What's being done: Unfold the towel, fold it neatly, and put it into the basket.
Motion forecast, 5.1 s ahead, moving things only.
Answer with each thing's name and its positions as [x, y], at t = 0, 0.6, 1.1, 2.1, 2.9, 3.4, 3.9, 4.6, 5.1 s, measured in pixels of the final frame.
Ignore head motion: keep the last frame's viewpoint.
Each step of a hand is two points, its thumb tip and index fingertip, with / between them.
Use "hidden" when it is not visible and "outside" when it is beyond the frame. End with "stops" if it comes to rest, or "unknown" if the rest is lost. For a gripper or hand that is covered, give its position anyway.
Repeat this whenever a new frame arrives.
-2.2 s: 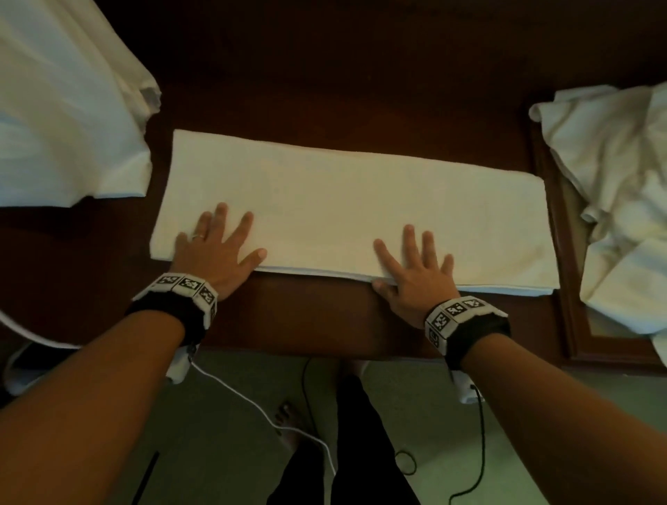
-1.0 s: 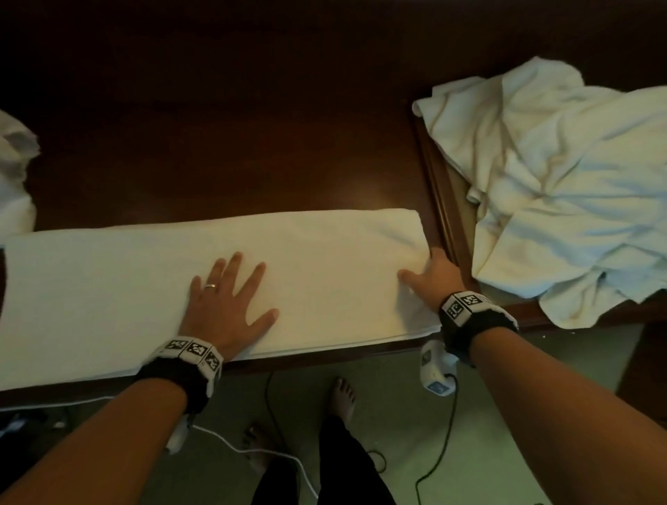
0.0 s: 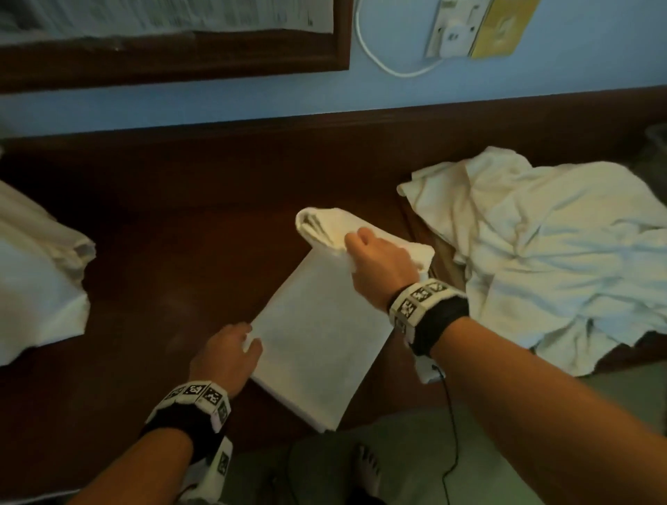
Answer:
white hotel towel with gold lettering: [328, 312] [323, 317] [326, 317] [329, 327] [365, 332] outside outside outside outside
left hand: [259, 338]/[251, 326] [260, 377]/[279, 348] [262, 378]/[275, 348] [294, 355]/[264, 348] [340, 321]/[325, 311] outside/[629, 270] outside outside outside
right hand: [358, 263]/[350, 250] [336, 401]/[336, 376] [378, 380]/[372, 366] [361, 371]/[387, 361] [394, 338]/[414, 331] outside outside outside outside

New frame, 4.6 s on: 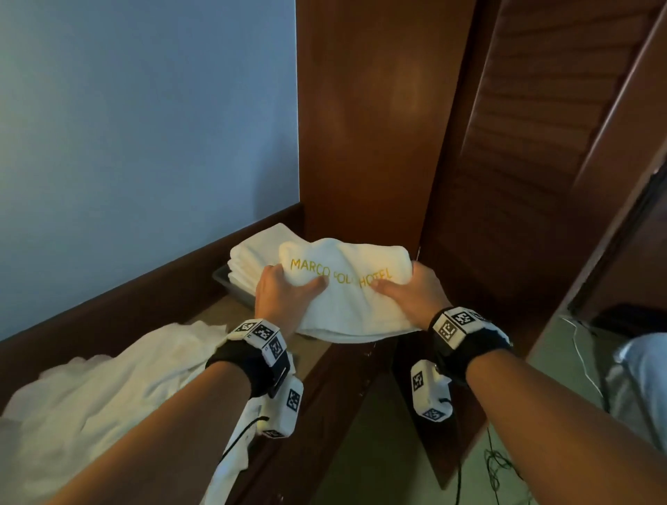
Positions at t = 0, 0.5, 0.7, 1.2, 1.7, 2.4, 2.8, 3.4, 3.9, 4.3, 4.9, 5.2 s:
white hotel towel with gold lettering: [347, 289] [314, 218] [299, 200] [295, 213] [307, 217] [307, 227] [298, 231] [307, 224] [302, 235] [293, 244] [272, 237] [272, 237]
white hotel towel with gold lettering: [109, 401] [109, 401] [109, 401] [109, 401] [109, 401] [109, 401] [109, 401] [109, 401] [109, 401] [109, 401] [178, 394] [175, 400]
left hand: [326, 276]/[300, 274] [292, 216]/[277, 220] [277, 208]/[271, 210] [283, 245]/[271, 247] [298, 254]/[292, 258] [276, 239]/[254, 222] [272, 246]/[250, 238] [303, 250]/[278, 241] [307, 265]/[281, 255] [289, 287]/[274, 302] [166, 375]/[155, 381] [152, 378]/[146, 376]
right hand: [371, 280]/[390, 273] [333, 216]/[347, 209] [312, 201]/[322, 194] [302, 225]/[303, 219] [315, 233]/[315, 231] [294, 234]/[278, 220] [287, 242]/[271, 232] [309, 251]/[293, 236] [310, 256]/[295, 244] [295, 260]/[294, 248] [230, 335]/[232, 335] [217, 345]/[214, 343]

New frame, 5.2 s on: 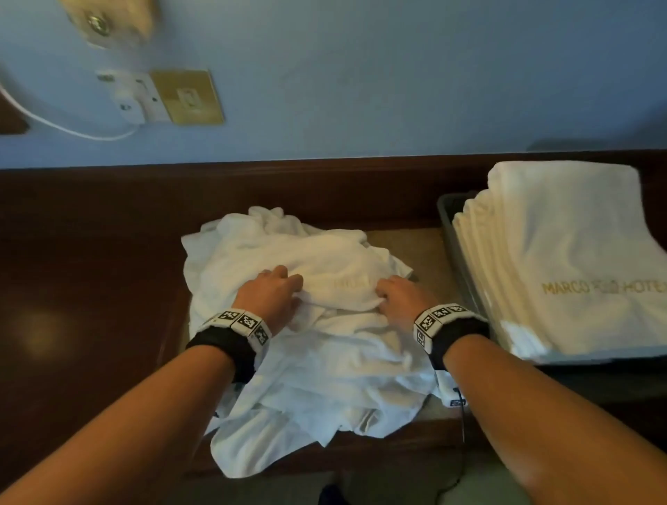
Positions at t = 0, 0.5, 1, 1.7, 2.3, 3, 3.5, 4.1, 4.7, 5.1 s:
white hotel towel with gold lettering: [318, 312] [319, 284] [238, 273] [88, 318] [129, 291] outside outside outside outside outside
left hand: [299, 298]/[299, 287] [285, 144]/[276, 152] outside outside unknown
right hand: [380, 305]/[379, 298] [381, 173]/[380, 179] [278, 144]/[275, 142] unknown

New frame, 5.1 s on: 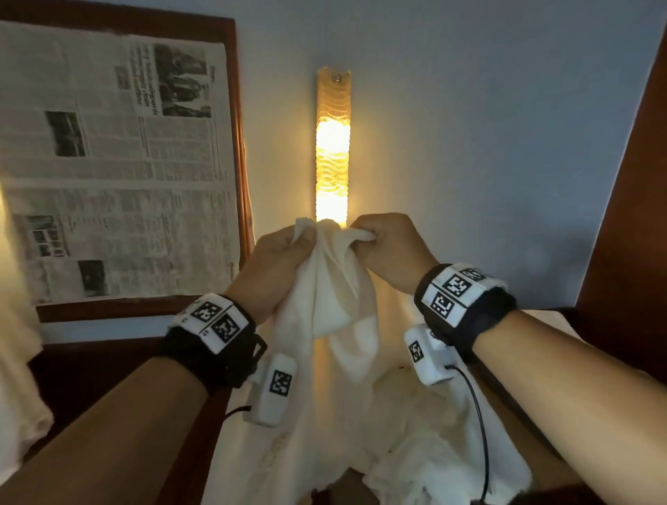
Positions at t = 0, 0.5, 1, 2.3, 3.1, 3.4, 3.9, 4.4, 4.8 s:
white hotel towel with gold lettering: [333, 370] [281, 445] outside outside outside outside outside hidden hidden
left hand: [312, 229]/[330, 240] [244, 233]/[260, 270] [91, 281]/[121, 319] [198, 296]/[209, 333] [104, 238]/[99, 272] outside outside unknown
right hand: [358, 243]/[357, 257] [310, 309]/[335, 325] [251, 294]/[233, 297] [297, 323]/[276, 341] [344, 444]/[351, 452] outside/[275, 502] [208, 323]/[208, 327] unknown

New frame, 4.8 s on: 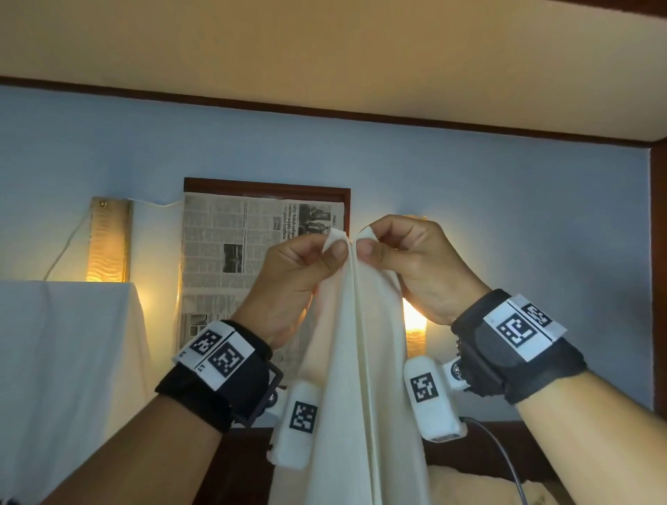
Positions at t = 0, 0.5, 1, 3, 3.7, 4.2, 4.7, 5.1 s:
white hotel towel with gold lettering: [354, 390] [343, 400] [356, 418] outside outside outside outside outside
left hand: [343, 248]/[353, 246] [351, 264]/[322, 263] [358, 298]/[354, 311] [247, 360]/[250, 376] [373, 388]/[368, 409] [355, 362]/[354, 387] [408, 401]/[402, 427] [426, 433]/[426, 452]
right hand: [358, 250]/[359, 246] [346, 267]/[328, 263] [345, 277]/[356, 277] outside [381, 455]/[393, 479] outside outside [442, 451]/[433, 448]

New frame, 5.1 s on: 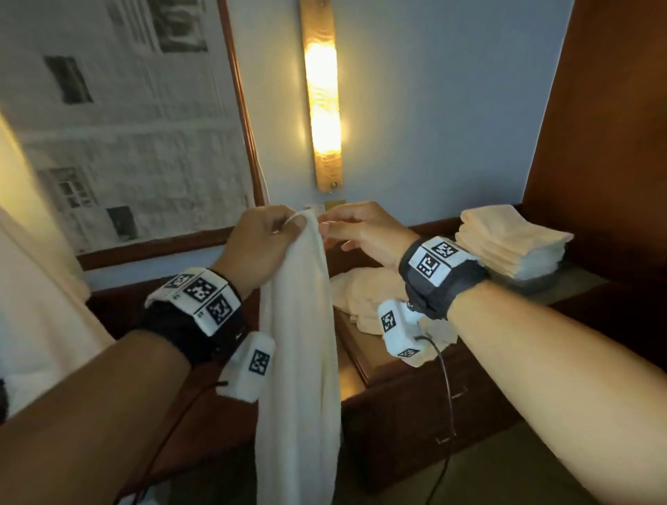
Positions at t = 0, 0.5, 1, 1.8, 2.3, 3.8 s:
white hotel towel with gold lettering: [299, 370] [279, 311] [282, 234] [274, 220] [268, 231] [254, 273]
left hand: [304, 214]/[307, 231] [252, 143]/[259, 165] [247, 134]/[221, 120] [230, 155]/[245, 159] [233, 199]/[233, 201] [227, 261]/[233, 267]
right hand: [320, 226]/[314, 227] [256, 146]/[253, 149] [249, 11]/[239, 8] [242, 3]/[232, 2] [255, 8]/[245, 9] [227, 129]/[222, 129]

